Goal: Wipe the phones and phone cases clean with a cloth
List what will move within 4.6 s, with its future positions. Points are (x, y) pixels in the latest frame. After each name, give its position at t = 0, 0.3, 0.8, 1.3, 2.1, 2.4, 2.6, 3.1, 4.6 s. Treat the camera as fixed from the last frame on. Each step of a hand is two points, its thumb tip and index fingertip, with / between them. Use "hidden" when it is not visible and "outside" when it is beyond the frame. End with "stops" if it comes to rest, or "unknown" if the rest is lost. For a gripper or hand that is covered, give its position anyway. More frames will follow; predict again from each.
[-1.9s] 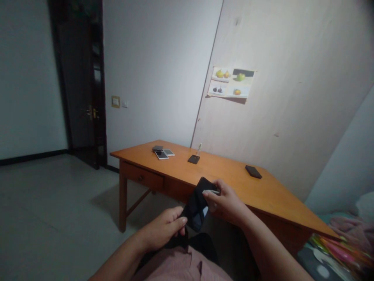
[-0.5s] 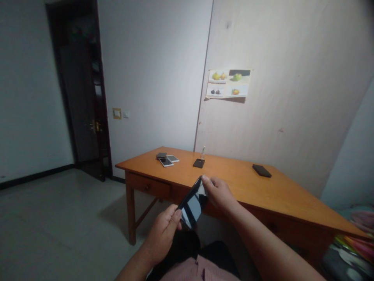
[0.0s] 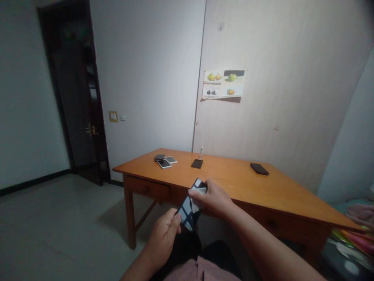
black smartphone: (191, 206) (192, 206) (196, 204) (195, 218) (194, 210) (197, 212) (199, 217) (197, 214) (196, 215)
small white cloth: (198, 190) (203, 186) (215, 189) (211, 190) (204, 193) stops
right hand: (193, 190)/(203, 190) (201, 178)/(205, 191) (216, 174)/(214, 176) (199, 188)/(202, 194) (214, 195)/(208, 192) (213, 194)/(209, 193) (208, 197)/(205, 196) (210, 197)/(209, 199) (205, 196)/(206, 198)

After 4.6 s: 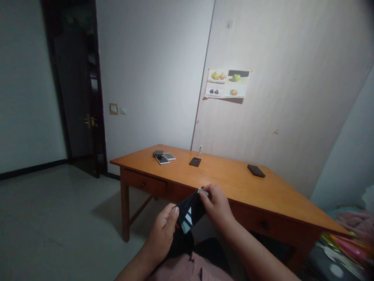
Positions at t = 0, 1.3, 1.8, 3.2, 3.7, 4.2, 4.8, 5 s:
black smartphone: (191, 211) (188, 207) (186, 208) (180, 208) (177, 206) stops
small white cloth: (202, 191) (195, 198) (199, 195) (197, 201) (195, 202) (199, 197) (191, 204) (198, 199)
left hand: (181, 208)/(180, 220) (174, 205)/(176, 217) (172, 206)/(174, 219) (162, 203)/(166, 213) (158, 202)/(164, 208) (158, 202)/(164, 204) (157, 201)/(164, 206) (157, 202)/(163, 207)
right hand: (201, 192)/(202, 195) (198, 196)/(200, 199) (198, 193)/(202, 197) (195, 200)/(200, 203) (193, 202)/(198, 204) (196, 197)/(201, 202) (190, 204)/(195, 206) (195, 198)/(198, 203)

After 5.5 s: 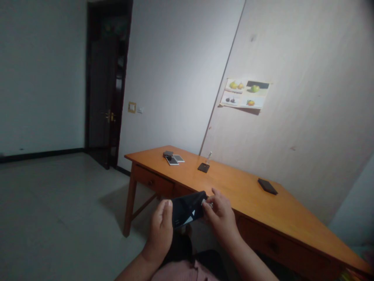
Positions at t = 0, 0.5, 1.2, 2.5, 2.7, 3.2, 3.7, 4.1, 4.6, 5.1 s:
black smartphone: (188, 209) (192, 213) (200, 205) (212, 174) (213, 175) (216, 177) stops
small white cloth: (206, 203) (198, 202) (212, 196) (224, 170) (222, 172) (221, 176) (219, 171) (217, 173) (218, 173) (222, 174)
left hand: (171, 202)/(176, 210) (175, 205)/(178, 213) (185, 194)/(186, 203) (204, 169)/(204, 173) (210, 178)/(205, 173) (214, 182)/(207, 177) (216, 171)/(216, 173) (218, 171)/(217, 171) (216, 172)/(218, 172) (207, 166)/(206, 165)
right hand: (204, 205)/(204, 208) (200, 206)/(200, 210) (214, 191)/(214, 196) (227, 168)/(226, 168) (225, 170)/(225, 170) (223, 172)/(224, 172) (220, 170)/(221, 170) (218, 171)/(218, 173) (217, 171)/(216, 172) (222, 172)/(222, 175)

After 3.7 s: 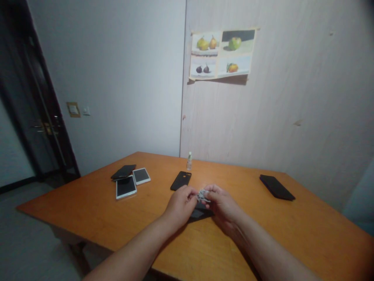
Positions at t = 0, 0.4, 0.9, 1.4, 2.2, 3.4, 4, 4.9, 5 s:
black smartphone: (200, 212) (200, 212) (200, 212) (200, 212) (191, 211) (188, 212) (190, 208) (194, 208) (194, 208)
small white cloth: (203, 196) (200, 200) (201, 199) (209, 195) (195, 205) (192, 200) (190, 206) (188, 211) (195, 207)
left hand: (197, 197)/(199, 199) (200, 196)/(200, 196) (198, 199)/(200, 199) (182, 189)/(181, 185) (186, 227)/(185, 199) (189, 228)/(183, 196) (190, 227)/(184, 197) (188, 225)/(185, 204) (187, 224)/(185, 204)
right hand: (204, 195)/(205, 193) (200, 196)/(202, 199) (199, 197)/(199, 197) (208, 192)/(210, 195) (202, 210)/(195, 209) (190, 212)/(190, 200) (192, 221)/(191, 204) (194, 224)/(191, 208) (198, 219)/(196, 205)

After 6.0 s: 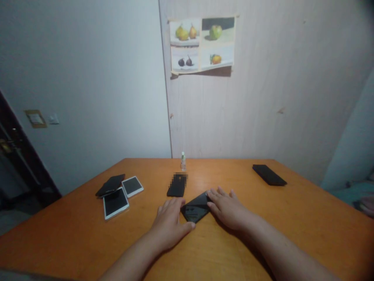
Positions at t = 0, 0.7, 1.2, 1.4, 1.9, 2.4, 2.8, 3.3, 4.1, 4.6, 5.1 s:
black smartphone: (198, 207) (205, 198) (205, 199) (207, 197) (206, 198) (206, 198) (206, 198) (206, 198) (206, 198) (204, 199) (204, 201)
small white cloth: (208, 194) (217, 190) (218, 191) (199, 206) (203, 204) (210, 198) (204, 205) (207, 200) (198, 200) (201, 194) (205, 190)
left hand: (192, 224)/(187, 204) (200, 214)/(195, 199) (200, 215)/(195, 200) (200, 214)/(196, 201) (201, 216)/(195, 200) (201, 216)/(195, 200) (201, 216)/(195, 200) (201, 215)/(196, 200) (202, 215)/(194, 196) (203, 216)/(192, 189) (203, 217)/(192, 188)
right hand: (208, 204)/(207, 193) (217, 202)/(212, 191) (222, 207)/(214, 192) (212, 221)/(199, 203) (215, 216)/(204, 204) (218, 209)/(208, 201) (215, 213)/(204, 206) (216, 211)/(206, 204) (205, 208)/(199, 199) (202, 201)/(200, 194) (204, 199)/(203, 191)

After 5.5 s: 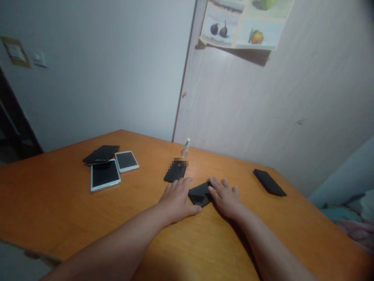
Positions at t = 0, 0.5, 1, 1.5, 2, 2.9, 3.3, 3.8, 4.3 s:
small white cloth: (205, 184) (205, 184) (197, 189) (196, 190) (211, 186) (218, 191) (219, 192) (209, 193) (199, 195)
left hand: (200, 210)/(193, 180) (200, 210)/(194, 182) (199, 208)/(193, 183) (200, 209)/(194, 183) (201, 211)/(194, 188) (201, 211)/(195, 192) stops

